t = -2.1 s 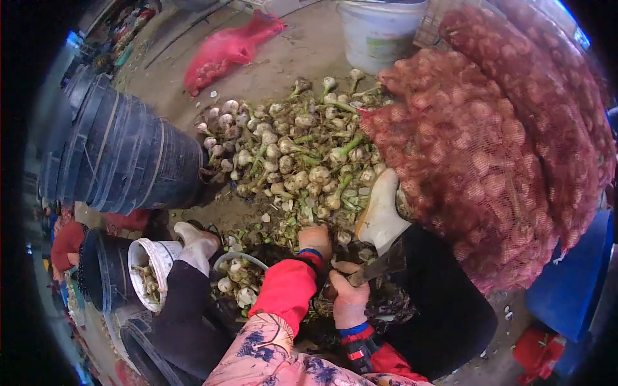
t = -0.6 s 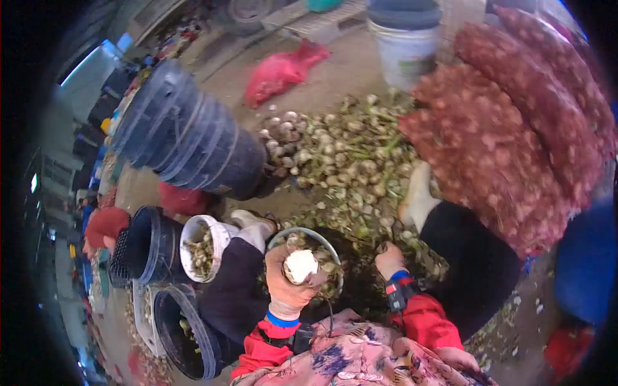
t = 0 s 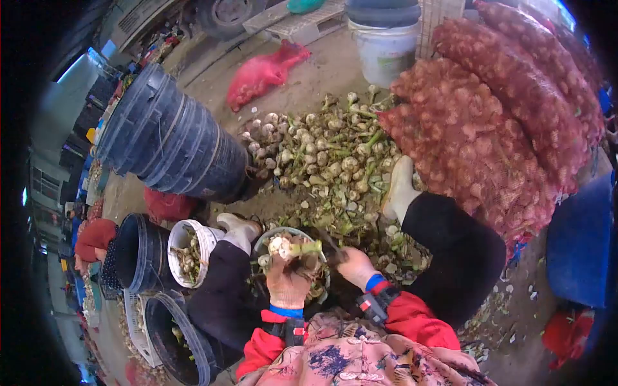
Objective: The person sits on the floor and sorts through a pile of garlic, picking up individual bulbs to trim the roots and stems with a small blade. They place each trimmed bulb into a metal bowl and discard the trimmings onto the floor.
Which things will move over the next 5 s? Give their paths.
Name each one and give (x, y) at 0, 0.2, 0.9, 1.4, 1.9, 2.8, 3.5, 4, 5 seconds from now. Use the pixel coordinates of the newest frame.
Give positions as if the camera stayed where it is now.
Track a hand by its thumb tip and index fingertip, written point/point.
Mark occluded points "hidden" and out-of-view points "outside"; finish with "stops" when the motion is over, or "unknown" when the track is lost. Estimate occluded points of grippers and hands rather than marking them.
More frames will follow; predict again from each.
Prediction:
small trimming knife: (331, 244) (353, 241) (397, 213) (348, 241) (323, 270) (356, 245) (393, 208) (373, 236) (356, 241)
garlic bulb: (282, 248) (273, 257) hidden hidden hidden hidden hidden hidden hidden
garlic bulb: hidden hidden hidden (326, 220) (313, 255) (269, 263) hidden hidden hidden
garlic bulb: hidden hidden hidden hidden hidden hidden hidden (338, 227) (280, 263)
left hand: (275, 256)/(285, 236) (282, 265)/(275, 250) (357, 199)/(351, 192) (336, 231)/(329, 208) (327, 271)/(313, 250) (282, 270)/(274, 251) (372, 223)/(376, 219) (340, 244)/(341, 217) (299, 276)/(280, 250)
right hand: (338, 264)/(338, 257) (351, 253)/(351, 245) (361, 225)/(364, 222) (347, 242)/(348, 235) (343, 267)/(340, 260) (346, 261)/(346, 256) (375, 219)/(379, 214) (364, 242)/(367, 233) (359, 248)/(360, 243)

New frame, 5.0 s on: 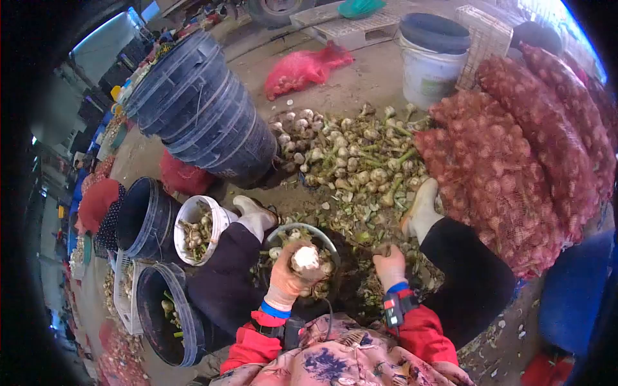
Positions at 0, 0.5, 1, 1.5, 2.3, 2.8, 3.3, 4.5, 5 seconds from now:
small trimming knife: (375, 251) (346, 263) (363, 259) (351, 256) (148, 165) (99, 306) (265, 143) (433, 220) (414, 222)
metal bowl: (301, 262) (301, 262) (301, 262) (302, 264) (118, 234) (100, 292) (179, 198) (312, 264) (312, 264)
garlic bulb: (305, 259) (312, 248) (292, 254) hidden hidden hidden hidden hidden hidden
garlic bulb: hidden hidden hidden hidden hidden hidden hidden (389, 211) (372, 231)
left hand: (322, 275)/(308, 245) (309, 256)/(316, 242) (295, 263)/(282, 253) (267, 266)/(267, 268) (99, 268)/(107, 254) (104, 336)/(103, 311) (145, 228)/(155, 217) (387, 217)/(388, 210) (376, 250)/(373, 216)
right hand: (377, 258)/(379, 253) (348, 270)/(348, 262) (352, 266)/(357, 261) (343, 266)/(346, 259) (152, 214)/(150, 200) (109, 286)/(98, 283) (242, 199)/(244, 185) (402, 226)/(406, 221) (389, 237)/(384, 229)

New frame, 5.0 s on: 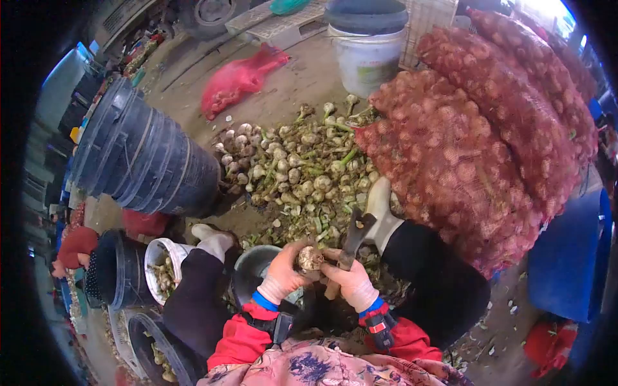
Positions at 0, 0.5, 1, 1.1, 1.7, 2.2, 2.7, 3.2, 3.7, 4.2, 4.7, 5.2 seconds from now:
small trimming knife: (352, 242) (292, 290) (352, 263) (341, 260) (302, 285) (341, 248) (314, 275) (363, 241) (359, 233) (370, 236) (296, 287) (349, 267)
garlic bulb: (310, 259) (291, 275) (282, 295) (268, 281) (284, 279) (292, 287) (266, 263) hidden hidden hidden hidden hidden
garlic bulb: hidden hidden hidden hidden hidden hidden hidden hidden hidden (319, 249) (293, 272) (286, 294)
left hand: (317, 277)/(309, 242) (304, 294)/(290, 263) (300, 304)/(279, 278) (285, 295)/(266, 264) (302, 298)/(285, 262) (306, 306)/(296, 275) (267, 271)/(273, 255) (285, 287)/(278, 271) (324, 193)/(330, 183) (328, 266)/(319, 235) (309, 293)/(290, 258) (303, 301)/(276, 269)
right hand: (325, 265)/(322, 254) (316, 293)/(314, 287) (340, 272)/(340, 263) (336, 268)/(338, 261) (319, 287)/(316, 280) (346, 263)/(347, 255) (311, 288)/(311, 275) (335, 263)/(337, 255) (329, 251)/(332, 244) (332, 253)/(331, 241) (320, 290)/(318, 284) (339, 272)/(340, 265)

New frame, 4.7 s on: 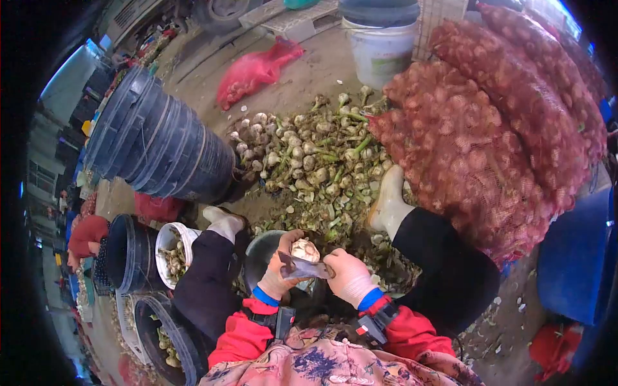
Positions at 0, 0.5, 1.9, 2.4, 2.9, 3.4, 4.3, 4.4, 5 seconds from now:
small trimming knife: (307, 268) (361, 252) (372, 219) (381, 215) (311, 264) (308, 276) (351, 248) (362, 231) (362, 225)
garlic bulb: (305, 252) (297, 271) hidden hidden hidden hidden hidden hidden hidden
garlic bulb: hidden hidden hidden (343, 215) (304, 249) (303, 262) (285, 247) (286, 262) hidden
left hand: (319, 274)/(303, 238) (313, 279)/(288, 246) (336, 196)/(332, 188) (343, 227)/(343, 209) (313, 265)/(301, 241) (318, 281)/(305, 253) (293, 262)/(286, 239) (294, 269)/(286, 248) (324, 190)/(323, 176)
right hand: (331, 273)/(329, 266) (350, 257)/(352, 251) (341, 237)/(343, 232) (349, 224)/(352, 216) (330, 267)/(327, 261) (327, 272)/(326, 267) (344, 261)/(345, 254) (343, 254)/(346, 249) (336, 241)/(339, 237)

